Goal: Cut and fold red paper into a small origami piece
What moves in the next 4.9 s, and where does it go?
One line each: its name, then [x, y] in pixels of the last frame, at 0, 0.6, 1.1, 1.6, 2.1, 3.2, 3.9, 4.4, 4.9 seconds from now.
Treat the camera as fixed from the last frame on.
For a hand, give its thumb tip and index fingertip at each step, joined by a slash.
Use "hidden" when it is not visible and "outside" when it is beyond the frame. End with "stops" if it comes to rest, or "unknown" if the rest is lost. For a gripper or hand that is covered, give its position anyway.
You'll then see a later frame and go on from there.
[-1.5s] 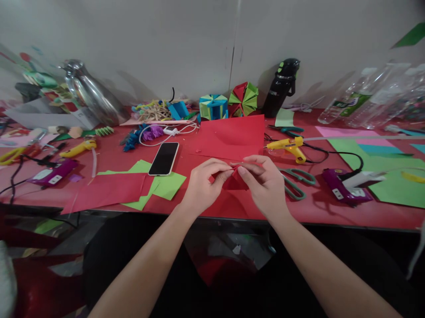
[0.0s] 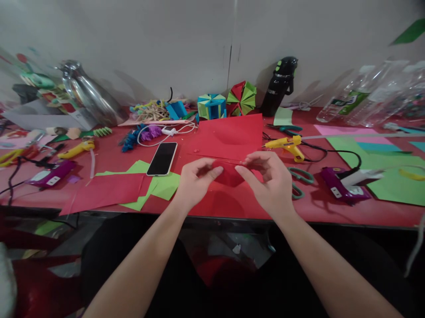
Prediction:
small folded red paper piece: [229, 171] [226, 162] [226, 159] [229, 166] [231, 170] [236, 164] [246, 166] [252, 175] [245, 181]
left hand: [225, 169]/[222, 169] [220, 165]/[219, 163] [218, 163]/[217, 160] [220, 167]/[222, 157] [222, 172]/[223, 164] [232, 181]/[236, 165] [239, 198]/[249, 175] [224, 180]/[234, 177] [232, 179]/[234, 168]
right hand: [240, 170]/[247, 161] [246, 169]/[243, 158] [247, 167]/[243, 164] [241, 171]/[239, 171] [241, 172]/[241, 176] [236, 170]/[241, 158] [253, 165]/[249, 158] [257, 166]/[252, 162] [244, 178]/[241, 176]

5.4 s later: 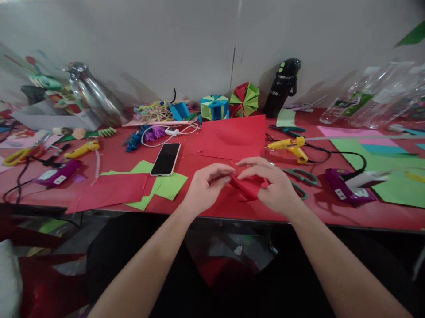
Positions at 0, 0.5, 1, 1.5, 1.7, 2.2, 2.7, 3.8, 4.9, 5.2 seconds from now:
small folded red paper piece: [246, 185] [242, 185] [242, 181] [244, 181] [244, 181] [246, 180] [244, 177] [247, 184] [239, 181] [241, 179]
left hand: [231, 179]/[235, 173] [227, 177]/[230, 176] [230, 178]/[234, 176] [232, 178]/[237, 177] [234, 179]/[237, 177] [234, 181]/[241, 180] [232, 177]/[238, 179] [234, 183]/[240, 183] [231, 176]/[231, 175] [234, 177]/[232, 172]
right hand: [251, 182]/[239, 181] [259, 180]/[234, 173] [250, 189]/[257, 183] [248, 195]/[259, 183] [246, 192]/[251, 196] [245, 193]/[243, 195] [262, 182]/[255, 180] [254, 178]/[253, 181] [244, 177]/[243, 172] [245, 175]/[245, 177]

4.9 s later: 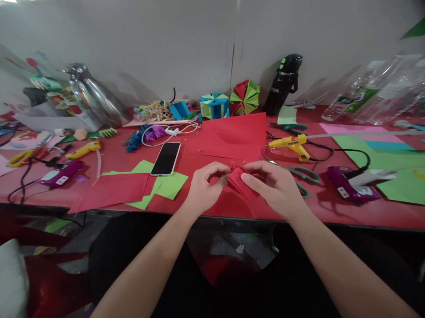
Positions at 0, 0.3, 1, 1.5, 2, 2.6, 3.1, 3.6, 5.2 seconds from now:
small folded red paper piece: [239, 180] [241, 178] [234, 182] [235, 170] [234, 164] [230, 170] [156, 132] [139, 150] [139, 150]
large red paper sheet: [233, 136] [233, 136] [233, 136] [233, 136] [233, 136] [233, 136] [233, 136] [233, 136] [261, 153]
left hand: [232, 175]/[231, 175] [234, 176]/[232, 171] [229, 171]/[229, 173] [240, 177]/[237, 168] [230, 171]/[225, 171] [227, 170]/[220, 180] [151, 135]/[159, 147] [209, 171]/[212, 168] [207, 161]/[205, 138]
right hand: [244, 176]/[243, 171] [245, 174]/[245, 176] [243, 176]/[245, 183] [250, 165]/[251, 171] [240, 175]/[249, 176] [237, 176]/[243, 185] [241, 176]/[236, 188] [242, 185]/[241, 185] [297, 120]/[304, 127]

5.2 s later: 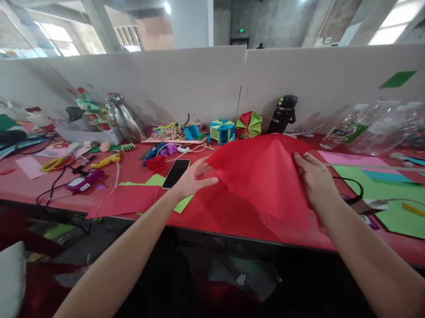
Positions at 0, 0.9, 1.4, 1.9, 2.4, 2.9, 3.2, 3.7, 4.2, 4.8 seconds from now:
large red paper sheet: [262, 177] [229, 177] [235, 186] [237, 183] [243, 177] [244, 184] [245, 185] [241, 249] [235, 233] [232, 224]
left hand: [217, 180]/[215, 159] [205, 164]/[204, 166] [219, 175]/[215, 170] [211, 168]/[210, 167] [212, 169]/[213, 167] [216, 178]/[217, 174] [217, 178]/[216, 174] [224, 185]/[225, 183] [234, 195]/[231, 195] [238, 206]/[238, 197]
right hand: [291, 152]/[299, 157] [270, 186]/[253, 175] [253, 200]/[230, 192] [268, 181]/[268, 159] [248, 183]/[248, 176] [269, 169]/[270, 167] [271, 170]/[272, 166] [246, 203]/[243, 195] [240, 199]/[248, 180] [243, 198]/[244, 199]

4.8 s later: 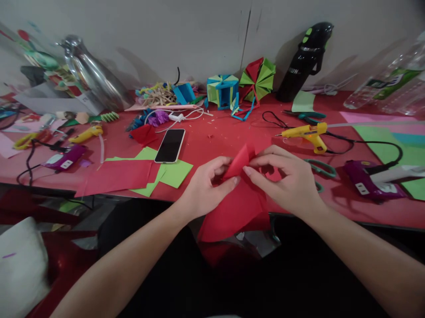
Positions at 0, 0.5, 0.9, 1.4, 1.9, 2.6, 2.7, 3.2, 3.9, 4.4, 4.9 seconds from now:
large red paper sheet: [236, 201] [238, 213] [234, 210] [234, 213] [232, 217] [232, 218] [230, 217] [240, 199] [237, 199] [227, 189] [226, 186]
left hand: [243, 180]/[242, 168] [245, 178]/[244, 175] [243, 175]/[242, 174] [241, 174]/[240, 176] [245, 179]/[244, 176] [246, 182]/[244, 181] [246, 182]/[244, 180] [238, 170]/[235, 164] [227, 159]/[224, 153] [209, 145]/[201, 143] [201, 138]/[196, 140]
right hand: [249, 169]/[250, 170] [252, 173]/[251, 177] [254, 174]/[250, 179] [266, 156]/[270, 173] [250, 177]/[250, 178] [254, 179]/[255, 184] [255, 180]/[255, 184] [253, 175]/[259, 174] [241, 199]/[260, 203] [240, 193]/[267, 193] [242, 185]/[268, 188]

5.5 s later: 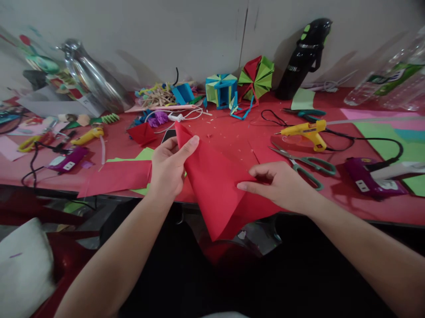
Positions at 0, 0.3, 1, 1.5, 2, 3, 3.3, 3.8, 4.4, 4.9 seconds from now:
large red paper sheet: [224, 185] [223, 187] [235, 193] [237, 194] [240, 193] [234, 190] [233, 190] [233, 189] [234, 189] [236, 187]
left hand: [198, 137]/[194, 140] [199, 138]/[194, 140] [192, 140]/[194, 134] [196, 147]/[193, 139] [190, 141]/[190, 132] [180, 136]/[175, 128] [176, 133]/[173, 126] [175, 136]/[176, 124] [183, 138]/[177, 131] [181, 135]/[174, 127]
right hand: [238, 185]/[267, 187] [237, 185]/[266, 187] [249, 187]/[267, 188] [253, 186]/[266, 187] [256, 186]/[268, 185] [255, 184]/[270, 188] stops

